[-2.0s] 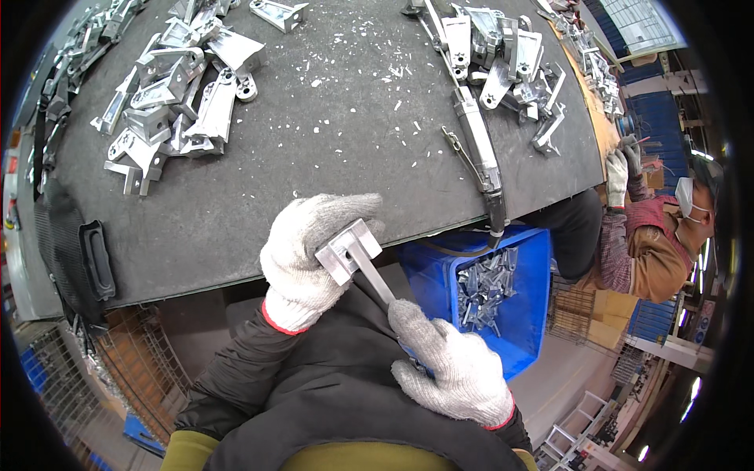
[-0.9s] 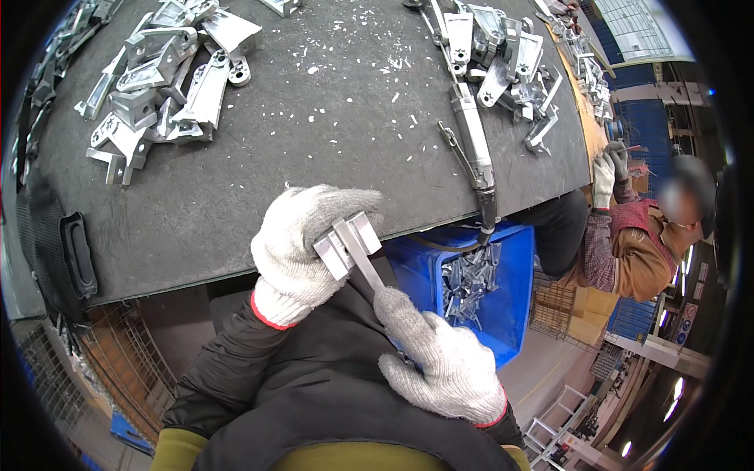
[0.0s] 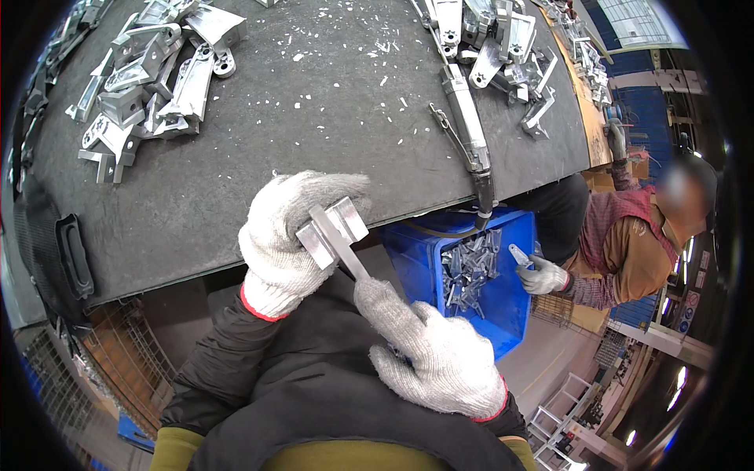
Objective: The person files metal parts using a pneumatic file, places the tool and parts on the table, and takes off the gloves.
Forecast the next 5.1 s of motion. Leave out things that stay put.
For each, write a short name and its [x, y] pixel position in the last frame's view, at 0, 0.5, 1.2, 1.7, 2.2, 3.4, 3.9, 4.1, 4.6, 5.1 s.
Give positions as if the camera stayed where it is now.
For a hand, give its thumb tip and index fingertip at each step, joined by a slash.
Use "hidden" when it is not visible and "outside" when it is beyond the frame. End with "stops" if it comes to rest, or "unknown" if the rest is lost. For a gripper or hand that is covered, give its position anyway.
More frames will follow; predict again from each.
pneumatic file with blue grip: [381, 309] [385, 299] [378, 326] [386, 303] [383, 311] [422, 277] [422, 274] [424, 279] [427, 272] [420, 278]
cast metal bracket: [331, 233] [332, 230] [325, 240] [333, 232] [333, 229] [356, 211] stops
white knit glove with red cuff: [277, 241] [276, 241] [274, 242] [277, 239] [277, 239] [294, 235] stops
left hand: [343, 222]/[352, 188] [345, 219]/[352, 186] [340, 234]/[341, 193] [348, 225]/[354, 192] [349, 224]/[351, 187] [362, 201]/[363, 174] [362, 197]/[363, 172] [365, 195]/[364, 170] [362, 198]/[362, 168] [358, 207]/[368, 173]
right hand: [383, 353]/[373, 288] [390, 345]/[368, 287] [383, 381]/[358, 292] [390, 357]/[380, 293] [388, 357]/[374, 297] [408, 317]/[383, 261] [411, 322]/[388, 264] [411, 324]/[388, 267] [413, 317]/[391, 258] [408, 322]/[385, 264]

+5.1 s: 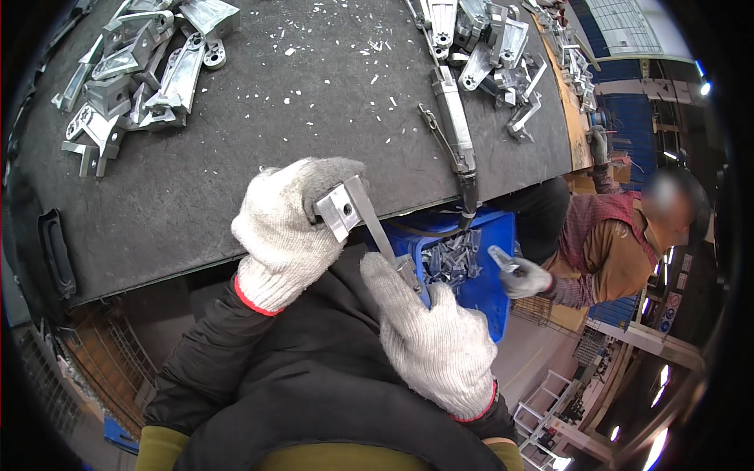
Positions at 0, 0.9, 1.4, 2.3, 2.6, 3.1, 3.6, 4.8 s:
pneumatic file with blue grip: [405, 277] [409, 253] [392, 208] [386, 181] [411, 78] stops
cast metal bracket: [343, 208] [335, 205] [425, 103] [483, 118] stops
white knit glove with red cuff: [279, 232] [276, 230] [357, 105] [169, 62] [297, 232] [347, 309] [472, 137] [333, 209]
left hand: [344, 206]/[356, 171] [335, 200]/[348, 169] [413, 98]/[432, 77] [257, 45]/outside [386, 126]/[405, 111] [362, 253]/[494, 207] [423, 323]/[462, 250] [369, 191]/[320, 120]
right hand: [393, 321]/[371, 263] [396, 302]/[381, 234] [360, 236]/[382, 149] [367, 201]/[386, 107] [345, 145]/[352, 53] [559, 146]/[525, 141] [473, 115]/[452, 93] [349, 99]/[353, 107]

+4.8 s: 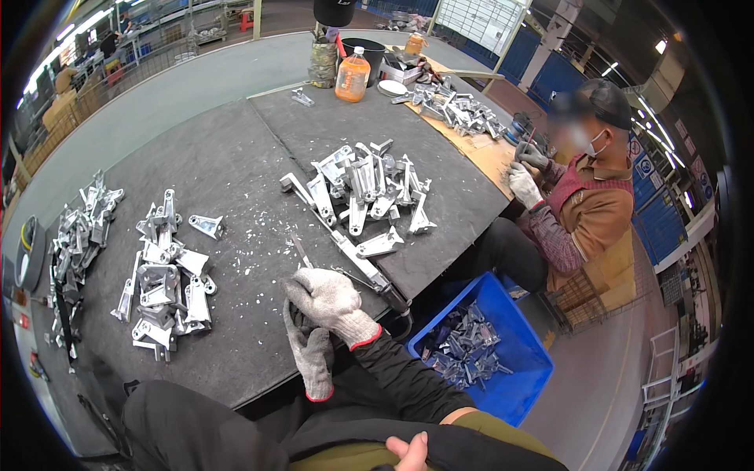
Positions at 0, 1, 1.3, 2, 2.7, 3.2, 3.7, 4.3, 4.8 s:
white knit glove with red cuff: [310, 350] [299, 326] [294, 318] [305, 351] [303, 351] [306, 349] [307, 348] [301, 351] [301, 351]
left hand: [323, 332]/[286, 300] [289, 363]/[307, 367] [299, 345]/[311, 335] [365, 462]/[389, 443] outside outside outside outside/[391, 444] [352, 458]/[369, 437]

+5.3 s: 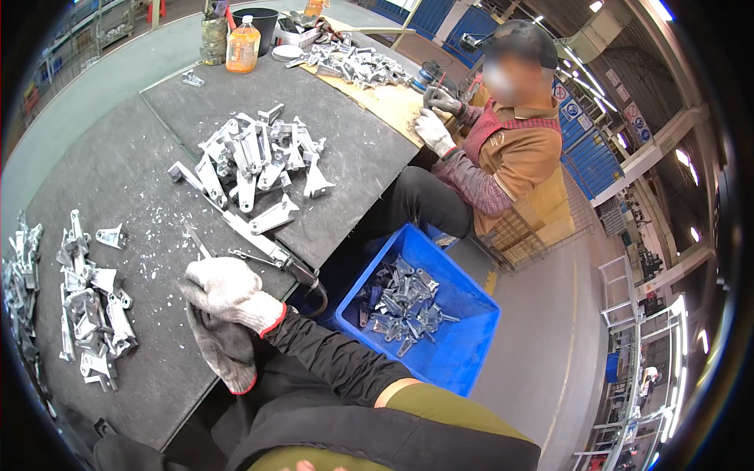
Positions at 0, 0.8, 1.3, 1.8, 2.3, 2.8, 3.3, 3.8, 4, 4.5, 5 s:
white knit glove with red cuff: [225, 347] [225, 348] [245, 366] [245, 357] [225, 349] [214, 340] [196, 329] [243, 333] [287, 364] [276, 343] [218, 348]
left hand: [307, 467]/[315, 454] [327, 464]/[319, 437] [186, 332]/[204, 331] [188, 339]/[194, 308] outside/[322, 457] [348, 415]/[332, 409] [351, 395]/[332, 378] [240, 414]/[243, 398] [274, 421]/[208, 343] [283, 404]/[285, 385] [253, 419]/[235, 383]
right hand: [180, 287]/[197, 285] [183, 289]/[198, 284] [190, 288]/[203, 283] [197, 286]/[205, 282] [186, 291]/[200, 286] [179, 293]/[190, 287] [179, 291]/[191, 287] [237, 247]/[232, 257] [306, 275]/[284, 279] [287, 265]/[267, 267] [245, 416]/[258, 375]

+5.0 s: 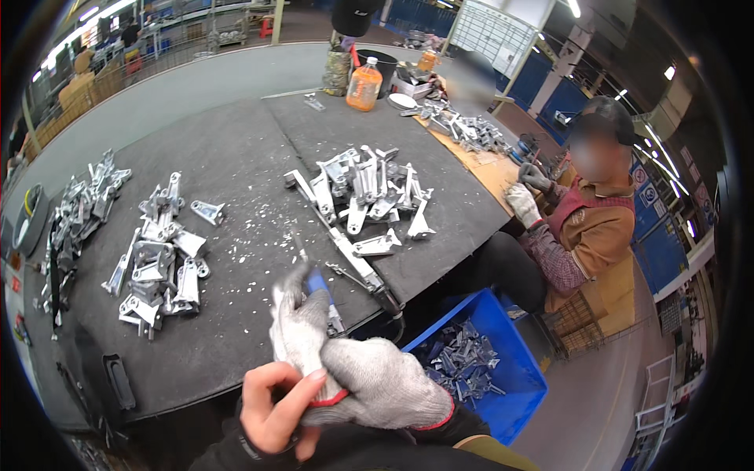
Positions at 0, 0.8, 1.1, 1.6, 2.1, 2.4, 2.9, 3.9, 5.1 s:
pneumatic file with blue grip: [317, 286] [317, 286] [317, 286] [317, 286] [317, 286] [317, 286] [317, 286] [317, 286] [364, 362]
cast metal bracket: [209, 212] [209, 212] [209, 212] [209, 212] [209, 212] [209, 212] [209, 212] hidden [272, 351]
white knit glove with red cuff: [302, 336] [306, 292] [269, 348] [285, 360] [254, 356] [206, 387] [269, 401] [205, 240] [250, 377]
left hand: [301, 413]/[307, 371] [298, 273]/[319, 249] [346, 378]/[338, 341] [324, 352]/[339, 334] [298, 346]/[297, 310] [148, 370]/[250, 317] [183, 388]/[262, 330] [233, 222]/[214, 198] [281, 352]/[274, 329]
right hand: [302, 405]/[330, 372] [269, 377]/[266, 351] [256, 409]/[252, 387] [248, 416]/[278, 406] [253, 448]/[266, 425] [276, 438]/[276, 423] [317, 420]/[295, 400] [311, 332]/[315, 288] [362, 414]/[373, 334]

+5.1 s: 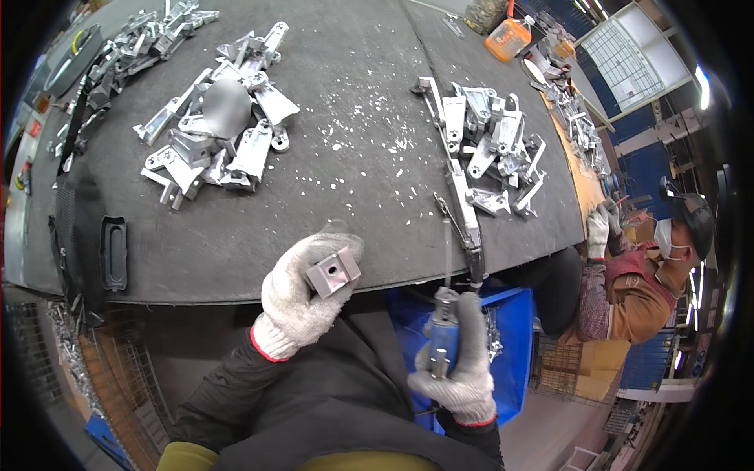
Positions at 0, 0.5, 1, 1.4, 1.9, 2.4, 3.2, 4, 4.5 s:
pneumatic file with blue grip: [444, 330] [448, 301] [388, 342] [394, 335] [388, 343] [387, 346] [379, 353] [378, 348] [370, 353]
cast metal bracket: [333, 272] [313, 252] [327, 263] [334, 262] [348, 269] [346, 285] [341, 286] stops
white knit glove with red cuff: [295, 297] [289, 284] [292, 284] stops
left hand: [344, 277]/[353, 250] [348, 261]/[335, 218] [356, 273]/[351, 231] [352, 287]/[360, 217] [354, 263]/[350, 241] [360, 289]/[359, 257] [358, 289]/[360, 261] [355, 284]/[357, 257] [354, 278]/[355, 256]
right hand: [408, 382]/[459, 298] [414, 371]/[447, 260] [373, 383]/[385, 330] [369, 388]/[389, 321] [372, 389]/[388, 327] [382, 396]/[391, 337] [362, 399]/[370, 354] [360, 393]/[363, 351] [358, 397]/[355, 352]

